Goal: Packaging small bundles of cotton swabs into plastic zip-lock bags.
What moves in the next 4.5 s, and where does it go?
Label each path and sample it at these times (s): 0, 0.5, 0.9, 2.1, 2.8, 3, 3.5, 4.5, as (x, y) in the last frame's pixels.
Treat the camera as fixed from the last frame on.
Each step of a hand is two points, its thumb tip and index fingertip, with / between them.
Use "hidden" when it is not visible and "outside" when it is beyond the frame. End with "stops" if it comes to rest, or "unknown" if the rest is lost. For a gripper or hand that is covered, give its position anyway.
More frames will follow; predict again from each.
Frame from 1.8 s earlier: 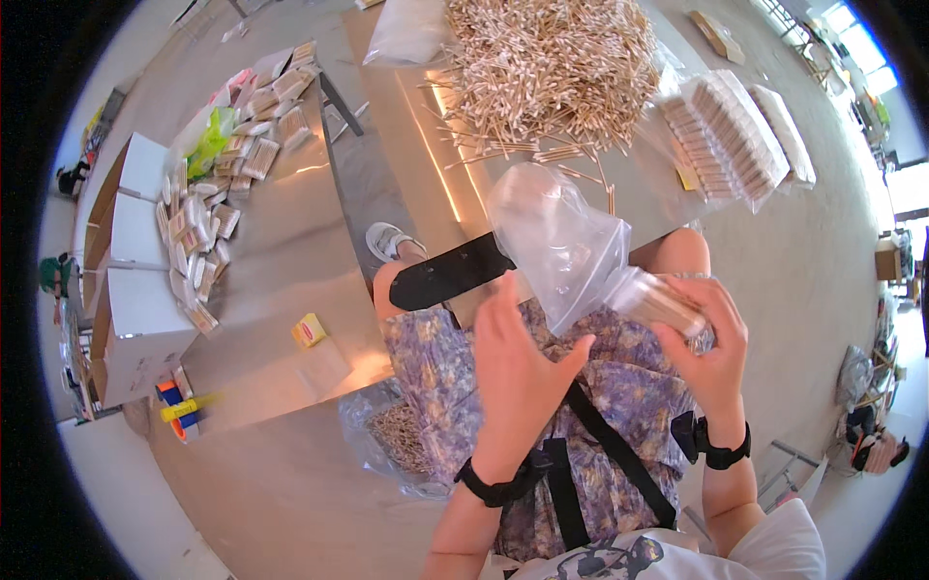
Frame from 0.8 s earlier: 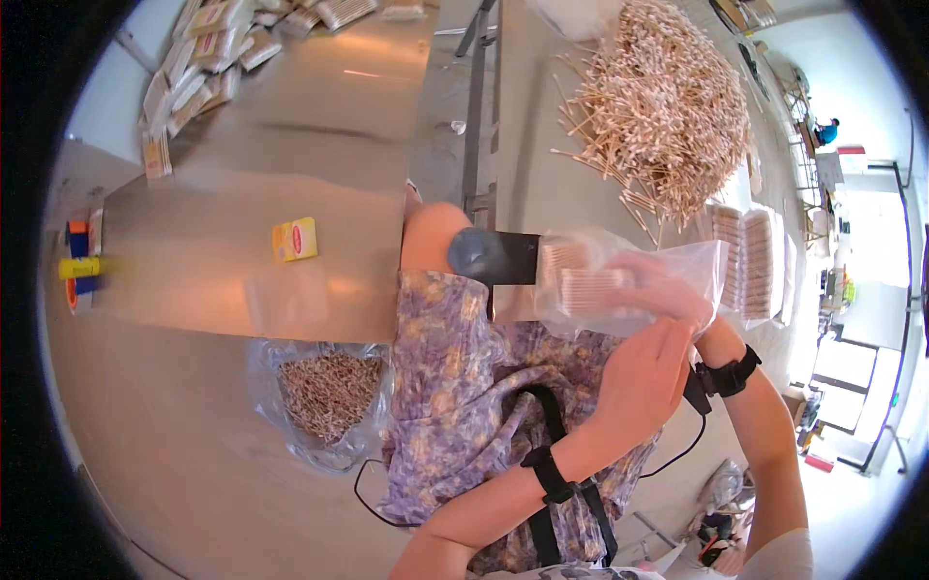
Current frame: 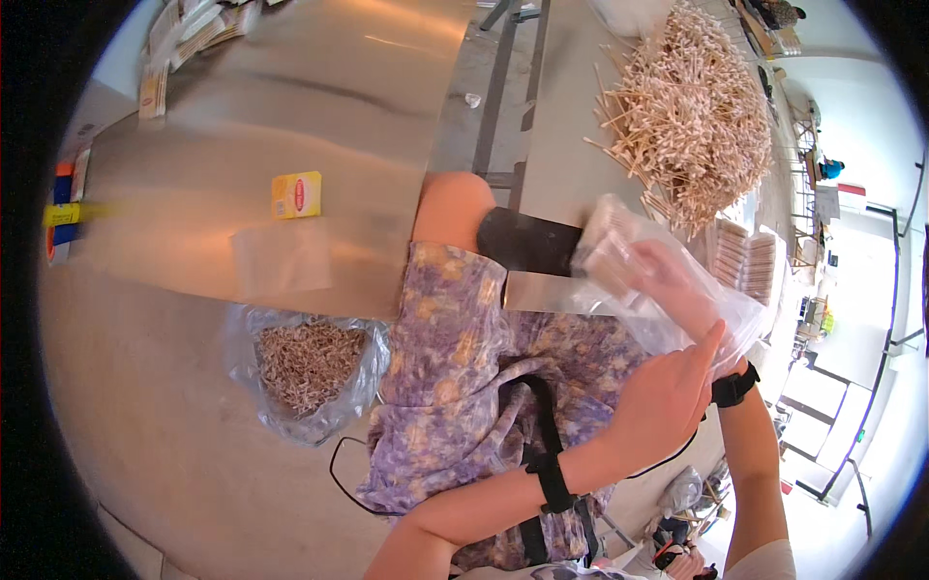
large clear zip-lock bag: (665, 283) (664, 306) (659, 301) (651, 299) (636, 305) (646, 296) (653, 290) (645, 284)
bunch of cotton swab packets: (613, 265) (610, 291) (601, 288) (591, 285) (581, 279) (586, 270) (593, 270) (592, 254)
left hand: (702, 380)/(713, 321) (733, 379)/(751, 332) (734, 380)/(757, 331) (605, 322)/(598, 316) (585, 317)/(596, 316) (587, 309)/(602, 324) (605, 312)/(618, 324) (585, 290)/(600, 298)
right hand: (627, 290)/(623, 258) (626, 312)/(617, 273) (616, 301)/(615, 266) (618, 302)/(619, 268) (616, 286)/(620, 261) (625, 278)/(628, 262) (614, 257)/(624, 245) (627, 274)/(618, 236)

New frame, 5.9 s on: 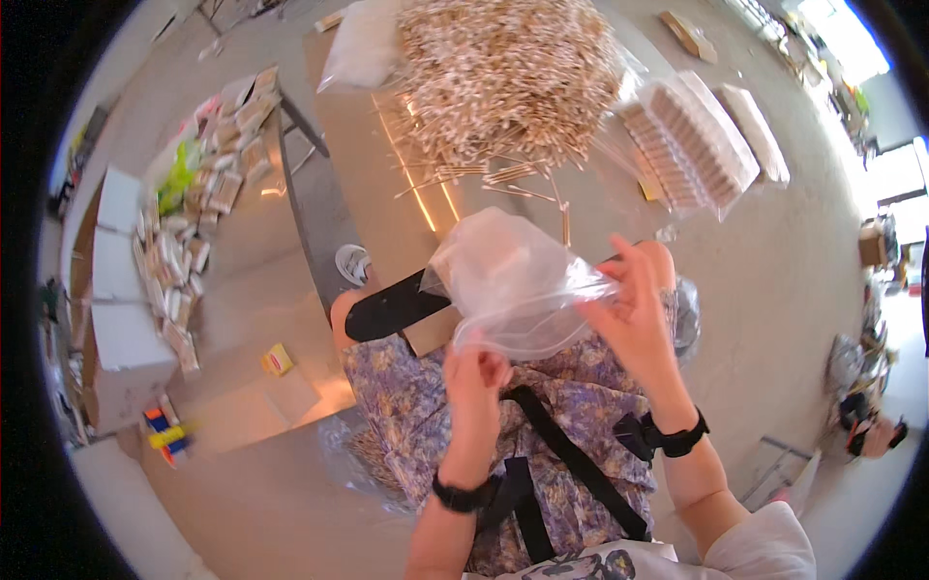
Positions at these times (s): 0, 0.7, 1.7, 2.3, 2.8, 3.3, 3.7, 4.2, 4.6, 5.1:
large clear zip-lock bag: (515, 283) (453, 262) (401, 255) (413, 268) (427, 270) (417, 264) (421, 263) (437, 263) (445, 258) (455, 247)
left hand: (473, 333)/(485, 340) (466, 263)/(469, 249) (466, 262)/(448, 232) (477, 274)/(464, 241) (429, 237)/(458, 229) (453, 268)/(438, 257) (468, 251)/(461, 225) (480, 241)/(490, 206) (490, 232)/(484, 223) (472, 267)/(480, 235)
right hand: (588, 296)/(619, 242) (431, 311)/(445, 269) (478, 308)/(487, 277) (484, 283)/(489, 261) (496, 237)/(483, 209) (497, 232)/(498, 219) (514, 220)/(510, 199) (492, 232)/(490, 215) (486, 241)/(488, 224) (518, 226)/(518, 216)

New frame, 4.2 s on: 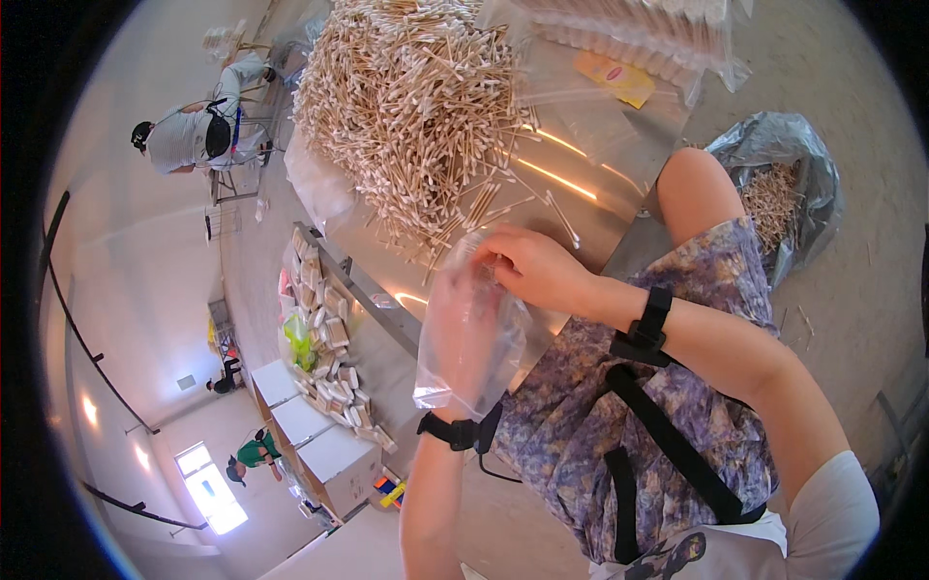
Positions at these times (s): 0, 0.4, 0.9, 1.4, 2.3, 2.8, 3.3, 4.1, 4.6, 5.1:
large clear zip-lock bag: (472, 325) (474, 319) (471, 310) (556, 264) (631, 207) (547, 260) (449, 356) stops
bunch of cotton swab packets: hidden hidden hidden hidden (344, 384) (350, 394) (410, 433) (574, 467) (593, 467) (597, 436)
left hand: (490, 289)/(474, 257) (491, 279)/(489, 264) (479, 334)/(471, 301) (361, 400)/(337, 402) (357, 389)/(337, 389) (361, 389)/(342, 390) (399, 454)/(400, 434) (566, 462)/(540, 435) (577, 468)/(574, 442) (551, 451)/(561, 429)
right hand: (491, 279)/(482, 261) (483, 299)/(472, 288) (515, 250)/(508, 242) (598, 215)/(584, 204) (666, 186)/(656, 176) (578, 222)/(561, 213) (561, 418)/(539, 396) (596, 505)/(579, 472) (597, 492)/(586, 438) (615, 454)/(616, 405)

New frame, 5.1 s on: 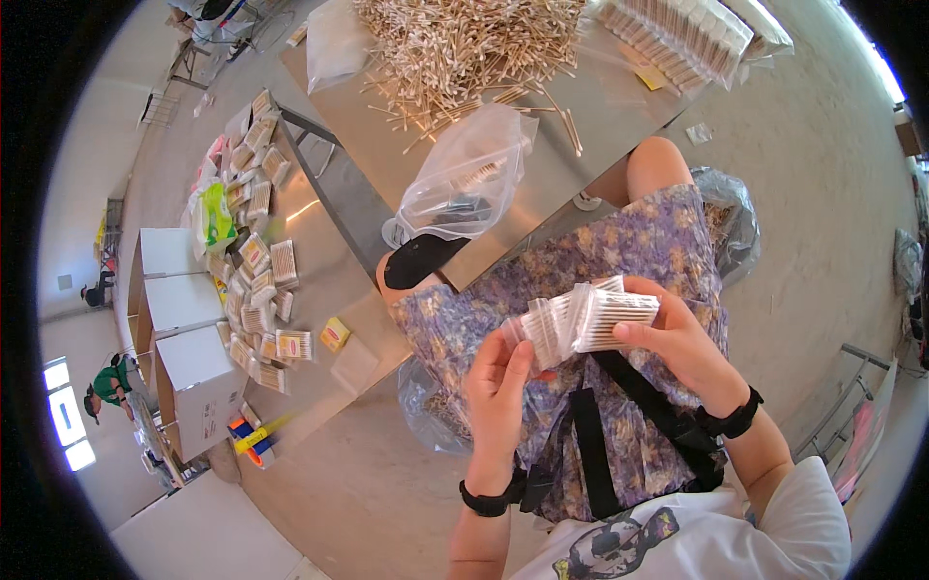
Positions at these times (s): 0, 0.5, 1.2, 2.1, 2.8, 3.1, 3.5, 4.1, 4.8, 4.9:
large clear zip-lock bag: (464, 177) (464, 177) (464, 177) (492, 152) (475, 172) (486, 167) (483, 167) (478, 176) (476, 184) (471, 189)
bunch of cotton swab packets: (584, 322) (575, 330) (552, 239) (531, 141) (467, 199) (482, 193) (487, 194) (478, 205) (474, 212) (467, 216)
left hand: (522, 343)/(528, 325) (530, 355)/(531, 325) (426, 227)/(397, 223) (535, 169)/(511, 158) (546, 164)/(511, 145) (548, 168)/(511, 143) (533, 166)/(502, 132) (531, 174)/(494, 146) (527, 173)/(493, 149) (520, 177)/(489, 157)
right hand: (615, 329)/(605, 291) (599, 338)/(591, 271) (545, 314)/(553, 205) (556, 151)/(539, 115) (474, 187)/(466, 174) (500, 199)/(489, 168) (507, 199)/(483, 166) (504, 210)/(465, 187) (481, 199)/(471, 186) (471, 193)/(465, 181)

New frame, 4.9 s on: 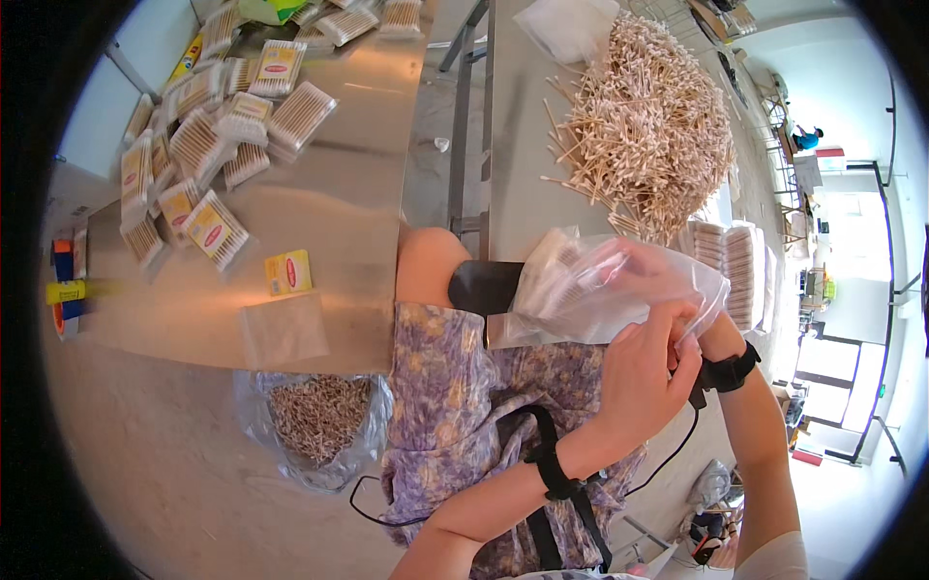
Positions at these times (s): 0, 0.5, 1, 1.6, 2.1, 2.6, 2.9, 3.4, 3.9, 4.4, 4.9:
bunch of cotton swab packets: (563, 293) (564, 295) (569, 298) (574, 294) (567, 296) (561, 299) (547, 296) (542, 296) (551, 300) (563, 297) (563, 297)
bunch of cotton swab packets: (215, 231) (215, 231) (215, 231) (215, 231) (215, 231) (215, 231) (215, 231) (215, 231) (215, 231) (216, 216) (185, 238)
left hand: (687, 341)/(686, 312) (683, 341)/(680, 312) (691, 342)/(688, 315) (703, 356)/(710, 331) (687, 354)/(692, 325) (687, 352)/(697, 325) (686, 353)/(694, 326) (688, 351)/(692, 325) (679, 375)/(672, 330) (240, 210)/(184, 203) (190, 231)/(173, 231)
right hand: (599, 287)/(584, 264) (601, 293)/(602, 254) (600, 267)/(585, 237) (613, 261)/(610, 234) (620, 302)/(605, 275) (587, 318)/(581, 291) (596, 299)/(591, 292) (574, 299)/(569, 266) (594, 299)/(570, 277) (701, 385)/(689, 364) (676, 430)/(674, 410)

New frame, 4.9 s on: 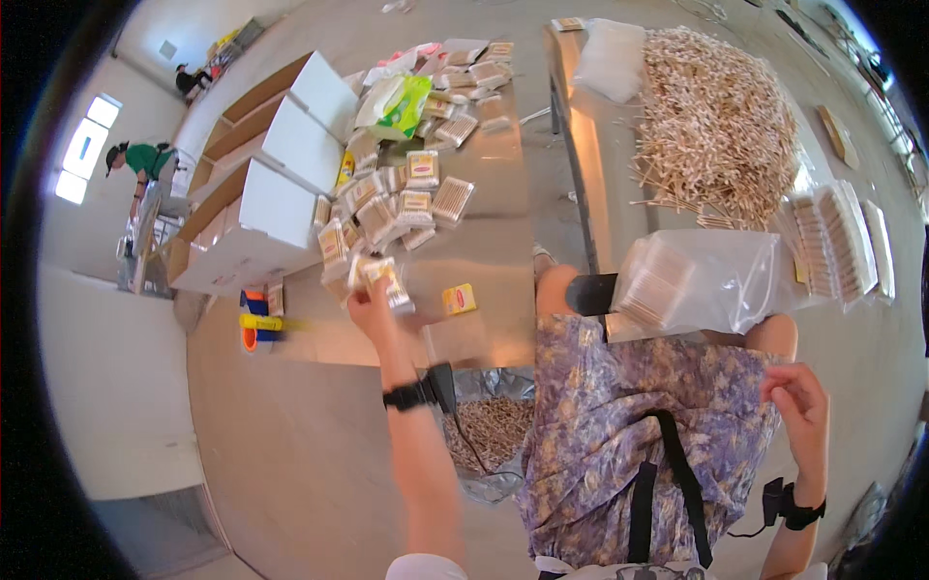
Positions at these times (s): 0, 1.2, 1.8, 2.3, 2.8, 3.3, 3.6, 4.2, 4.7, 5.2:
bunch of cotton swab packets: (380, 281) (809, 343) (692, 278) (675, 291) (683, 277) (682, 272) (679, 279) (680, 277) (661, 280) (661, 280)
small cotton swab packet: (338, 284) (338, 284) (338, 284) (338, 284) (338, 284) (338, 284) (338, 284) (338, 284) (338, 284) (316, 296)
left hand: (384, 277)/(369, 278) (737, 340)/(711, 281) (754, 319)/(753, 292) (750, 320)/(744, 290) (743, 317)/(737, 286) (746, 315)/(740, 283) (744, 314)/(735, 281) (759, 314)/(748, 279) (386, 277)/(356, 286) (333, 292)/(323, 294)
right hand: (771, 397)/(768, 377) (802, 371)/(824, 326) (719, 302)/(714, 267) (717, 312)/(686, 285) (709, 290)/(689, 257) (703, 272)/(687, 254) (704, 270)/(695, 247) (699, 267)/(686, 235) (774, 304)/(755, 291) (818, 384)/(814, 375)

